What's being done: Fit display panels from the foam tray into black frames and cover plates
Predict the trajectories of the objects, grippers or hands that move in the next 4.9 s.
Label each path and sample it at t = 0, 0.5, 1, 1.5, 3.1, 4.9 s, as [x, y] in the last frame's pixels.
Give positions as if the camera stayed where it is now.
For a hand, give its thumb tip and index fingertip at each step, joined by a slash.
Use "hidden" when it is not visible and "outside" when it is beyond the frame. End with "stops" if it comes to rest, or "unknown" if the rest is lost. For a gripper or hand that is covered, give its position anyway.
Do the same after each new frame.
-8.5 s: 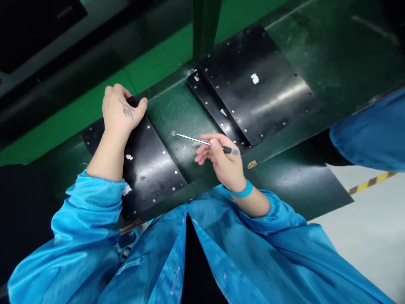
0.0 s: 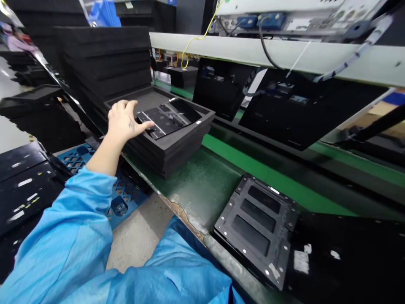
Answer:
metal pry tool with black handle: hidden hidden hidden [338, 244] outside hidden
black cover plate with several white labels: hidden hidden [283, 230] [274, 217] outside outside
black cover plate with small corner stickers: hidden hidden hidden hidden [248, 209] [338, 236]
left hand: [154, 121]/[141, 107] [155, 116]/[150, 108] [266, 231]/[259, 204] [247, 212]/[242, 197] [303, 203]/[296, 194] outside/[378, 216]

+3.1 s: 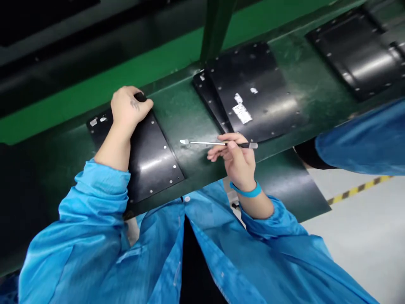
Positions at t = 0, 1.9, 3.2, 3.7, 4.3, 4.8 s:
metal pry tool with black handle: [220, 144] hidden hidden hidden hidden [171, 141]
black cover plate with small corner stickers: [138, 156] [119, 152] hidden hidden [152, 148] [132, 159]
right hand: [233, 142]/[218, 143] [158, 221]/[160, 193] unknown

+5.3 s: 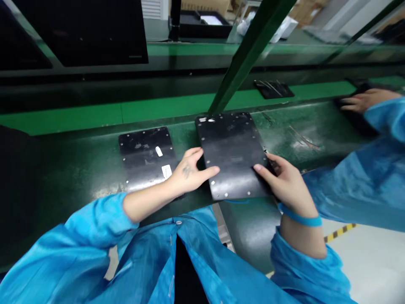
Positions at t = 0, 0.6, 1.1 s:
metal pry tool with black handle: [268, 157] [214, 178] [203, 163]
black cover plate with small corner stickers: [233, 156] [246, 138] hidden
left hand: [219, 170]/[210, 153] [175, 137]/[166, 126] [170, 132]/[165, 123]
right hand: [252, 165]/[259, 155] [225, 179]/[211, 177] [210, 161]/[201, 163]

